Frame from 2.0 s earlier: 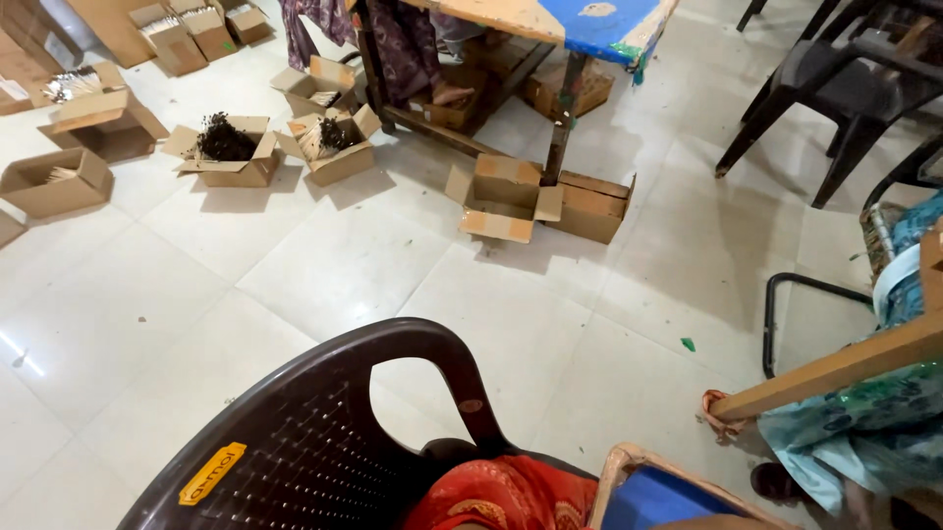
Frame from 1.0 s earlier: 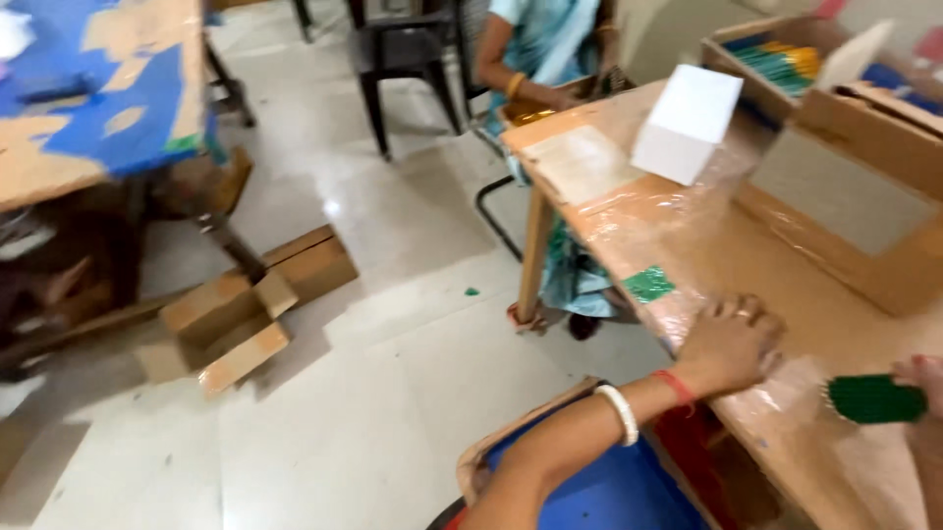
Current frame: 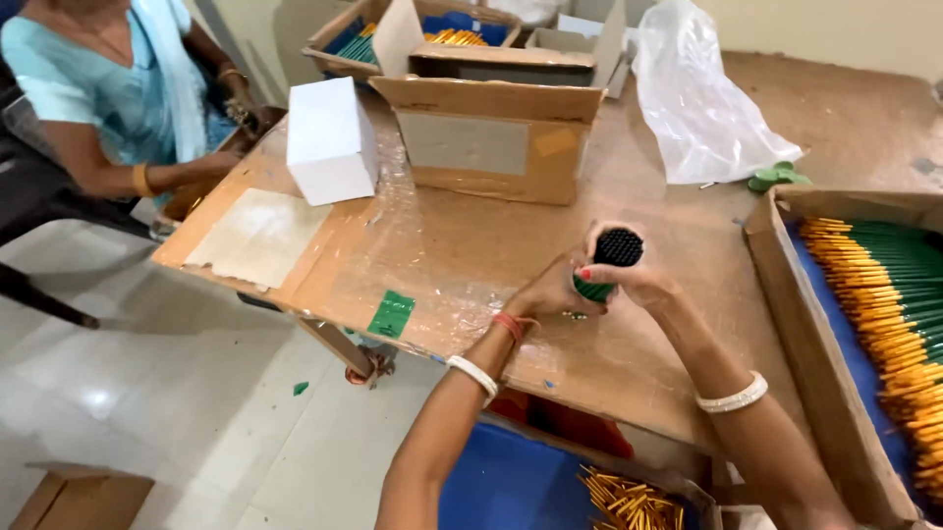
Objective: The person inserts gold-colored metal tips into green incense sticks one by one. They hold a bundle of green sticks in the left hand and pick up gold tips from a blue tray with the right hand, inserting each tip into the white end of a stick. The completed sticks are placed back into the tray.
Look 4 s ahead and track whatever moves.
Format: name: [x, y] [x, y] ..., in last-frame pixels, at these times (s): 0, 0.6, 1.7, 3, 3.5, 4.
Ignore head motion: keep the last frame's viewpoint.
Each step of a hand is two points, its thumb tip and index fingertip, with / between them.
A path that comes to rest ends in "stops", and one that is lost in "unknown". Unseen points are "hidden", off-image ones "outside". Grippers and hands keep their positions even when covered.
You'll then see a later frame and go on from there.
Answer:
bundle of green sticks: [606, 265] [620, 261] [628, 264] [421, 197] [322, 107] [322, 127]
white carton: [332, 140] [332, 140] [332, 140] [295, 119] [244, 122] [244, 115]
left hand: [611, 308]/[611, 266] [627, 306]/[619, 251] [575, 261]/[575, 211] [319, 155]/[249, 155] [253, 176]/[230, 196] [254, 177]/[226, 194]
right hand: [590, 264]/[604, 254] [587, 256]/[602, 249] [602, 241]/[608, 238] [398, 181]/[406, 180] [299, 74]/[311, 72] [297, 98]/[305, 96]

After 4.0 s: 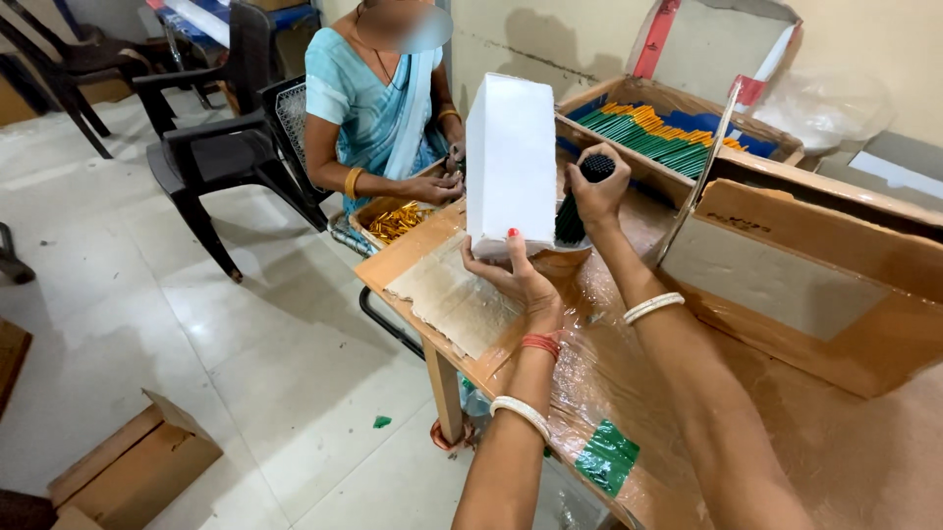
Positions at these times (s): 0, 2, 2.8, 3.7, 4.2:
bundle of green sticks: [581, 199] [552, 322] [724, 491] outside outside
white carton: [511, 165] [594, 200] [584, 231] hidden hidden
left hand: [512, 236]/[466, 237] [547, 273]/[545, 270] [621, 328]/[625, 306] outside outside
right hand: [568, 164]/[580, 165] [557, 254]/[570, 261] [787, 450]/[801, 460] outside outside

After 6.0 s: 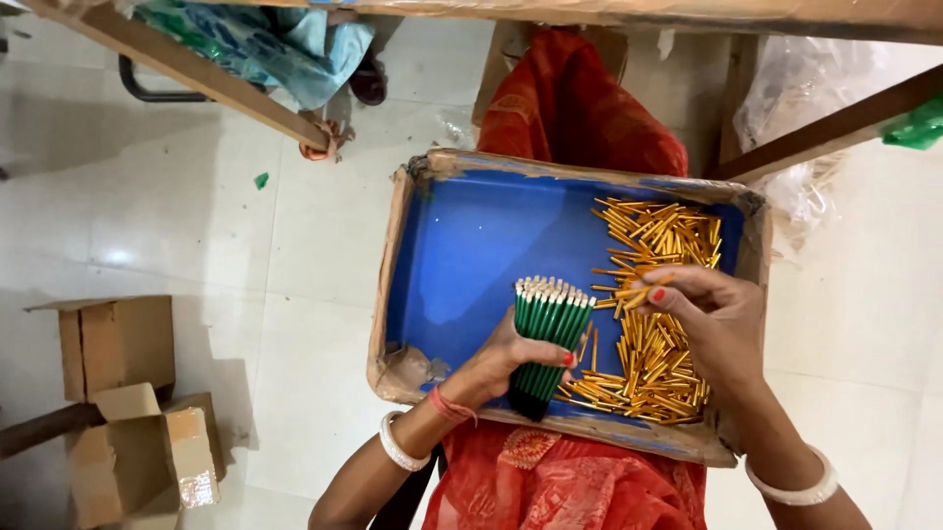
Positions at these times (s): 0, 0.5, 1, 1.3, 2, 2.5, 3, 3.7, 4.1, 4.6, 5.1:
bundle of green sticks: [545, 339] [533, 323] [547, 347] [549, 352] [558, 331] [520, 327] [534, 341] [541, 361] [540, 356] [549, 320] [516, 312]
gold metal tip: [645, 293] [607, 291] [655, 280] [639, 295] [604, 298] [462, 195] stops
gold metal tip: hidden hidden hidden hidden hidden hidden hidden [653, 306] [627, 320] [599, 288] [457, 228]
left hand: [567, 354]/[577, 324] [557, 341]/[564, 306] [569, 366]/[583, 320] [571, 368]/[585, 329] [570, 357]/[572, 315] [540, 326]/[536, 302] [558, 351]/[555, 334] [557, 380]/[570, 343] [556, 379]/[574, 338] [554, 342]/[548, 314] [542, 318]/[539, 296]
right hand: [651, 291]/[648, 276] [623, 301]/[619, 288] [656, 281]/[656, 269] [652, 288]/[652, 278] [608, 294]/[609, 291] [601, 318]/[600, 288] [622, 363]/[604, 343] [645, 303]/[630, 301] [632, 309]/[617, 310] [600, 287]/[589, 283] [559, 359]/[565, 352]

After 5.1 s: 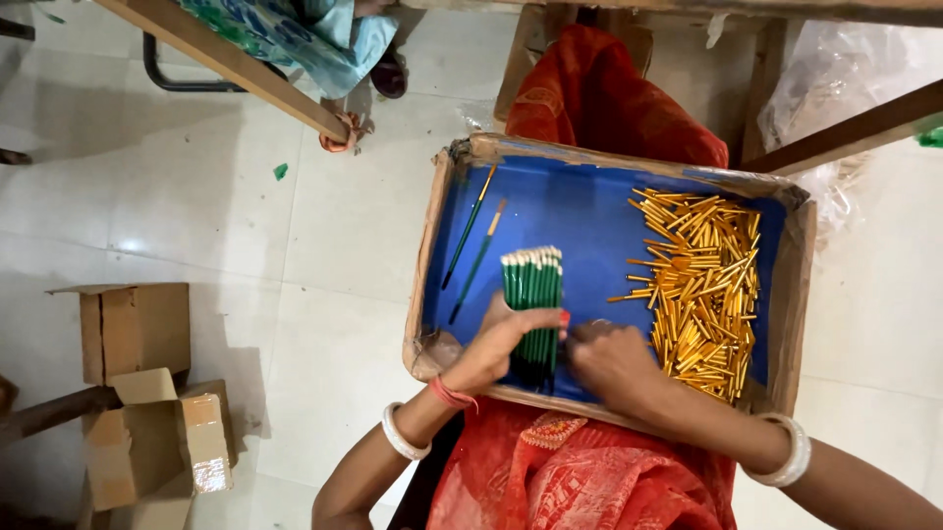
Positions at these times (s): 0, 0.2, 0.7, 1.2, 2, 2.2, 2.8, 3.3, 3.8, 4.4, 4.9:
bundle of green sticks: [533, 309] [549, 335] [554, 342] [562, 337] [539, 318] [551, 334] [561, 349] [511, 284] [521, 302] [549, 340] [552, 343]
gold metal tip: hidden hidden [681, 303] [657, 325] [585, 248] [585, 248] [585, 248] [585, 248] hidden hidden hidden
gold metal tip: hidden hidden hidden hidden hidden [665, 318] [651, 322] [583, 257] stops
gold metal tip: hidden hidden hidden hidden hidden hidden hidden hidden [604, 289] [633, 280] [628, 292]
left hand: [561, 315]/[557, 293] [570, 343]/[568, 331] [577, 358]/[581, 336] [584, 361]/[584, 348] [560, 330]/[552, 322] [575, 349]/[580, 327] [586, 376]/[594, 339] [544, 310]/[537, 295] [542, 314]/[530, 309] [580, 355]/[577, 336] [577, 362]/[578, 328]
right hand: [575, 357]/[581, 350] [632, 334]/[641, 326] [654, 294]/[640, 290] [635, 308]/[622, 310] [635, 343]/[639, 328] [651, 319]/[646, 309] [643, 302]/[629, 304] [576, 298]/[591, 282] [611, 308]/[602, 288] [642, 276]/[633, 269] [635, 289]/[631, 285]

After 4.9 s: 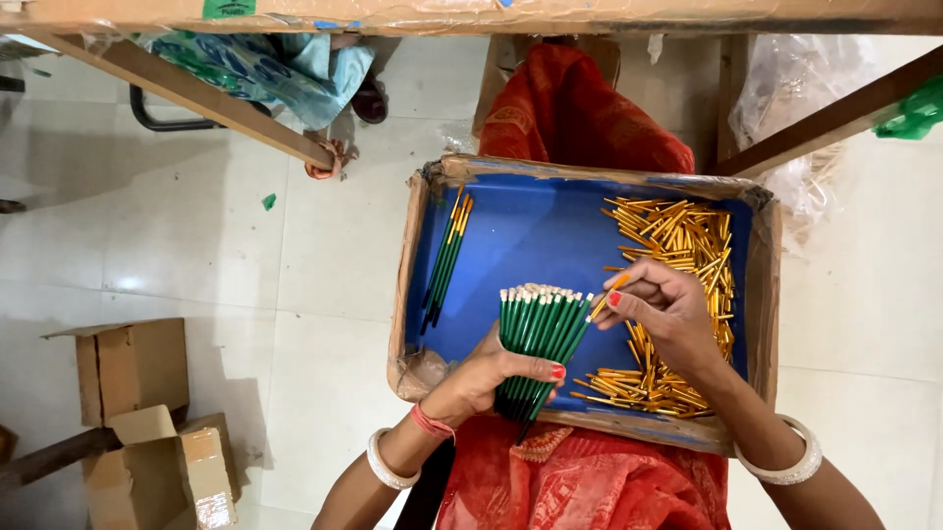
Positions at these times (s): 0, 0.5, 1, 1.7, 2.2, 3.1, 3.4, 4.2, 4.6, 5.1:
bundle of green sticks: [535, 350] [502, 308] [528, 332] [536, 345] [541, 326] [375, 287] [399, 284] [554, 336] [554, 339] [538, 323]
gold metal tip: [607, 297] [558, 304] [558, 304] hidden hidden hidden hidden hidden hidden hidden
gold metal tip: hidden hidden hidden [614, 295] [596, 302] hidden hidden [473, 268] stops
green stick: hidden hidden [581, 336] [581, 336] [581, 336] [501, 316] [478, 310] hidden hidden hidden
left hand: [559, 367]/[560, 334] [519, 323]/[517, 293] [552, 355]/[552, 322] [562, 360]/[560, 336] [561, 365]/[559, 327] [407, 280]/[399, 263] [425, 282]/[424, 265] [580, 342]/[575, 325] [583, 350]/[576, 334] [573, 336]/[565, 331]
right hand: [613, 293]/[609, 290] [587, 305]/[585, 284] [622, 301]/[630, 299] [629, 282]/[623, 267] [604, 291]/[601, 285] [488, 283]/[466, 274] [523, 291]/[503, 274] [646, 284]/[636, 273] [661, 302]/[638, 280] [651, 306]/[631, 288]

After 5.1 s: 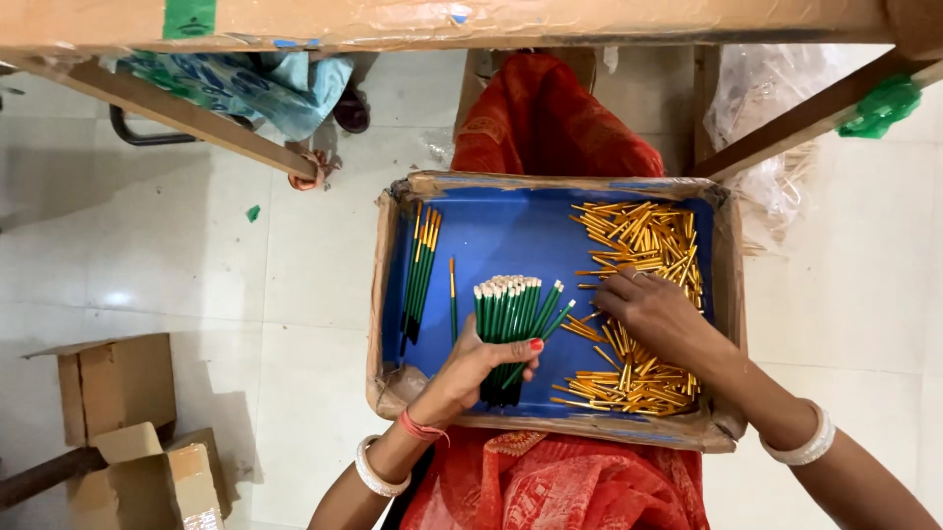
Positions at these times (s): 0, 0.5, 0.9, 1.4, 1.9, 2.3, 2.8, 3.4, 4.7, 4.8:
bundle of green sticks: [507, 334] [511, 343] [515, 352] [525, 334] [481, 306] [506, 348] [510, 354] [514, 341] [512, 356] [513, 357]
gold metal tip: hidden hidden [616, 307] [586, 316] [456, 234] stops
gold metal tip: hidden hidden hidden hidden hidden [604, 320] [609, 327] [600, 327] [460, 226] [460, 226]
green stick: hidden hidden hidden [562, 334] [497, 308] [447, 288] stops
left hand: [540, 346]/[533, 341] [544, 353]/[536, 345] [546, 363]/[543, 355] [551, 371]/[547, 343] [496, 324]/[482, 297] [535, 367]/[535, 345] [537, 373]/[544, 353] [545, 375]/[545, 352] [543, 372]/[536, 352] [543, 372]/[537, 357]
right hand: [620, 313]/[600, 296] [624, 321]/[623, 301] [624, 301]/[605, 300] [593, 314]/[578, 319] [589, 335]/[589, 324] [616, 330]/[599, 314] [618, 316]/[607, 312] [606, 321]/[596, 319] [627, 320]/[614, 307] [634, 312]/[616, 303]

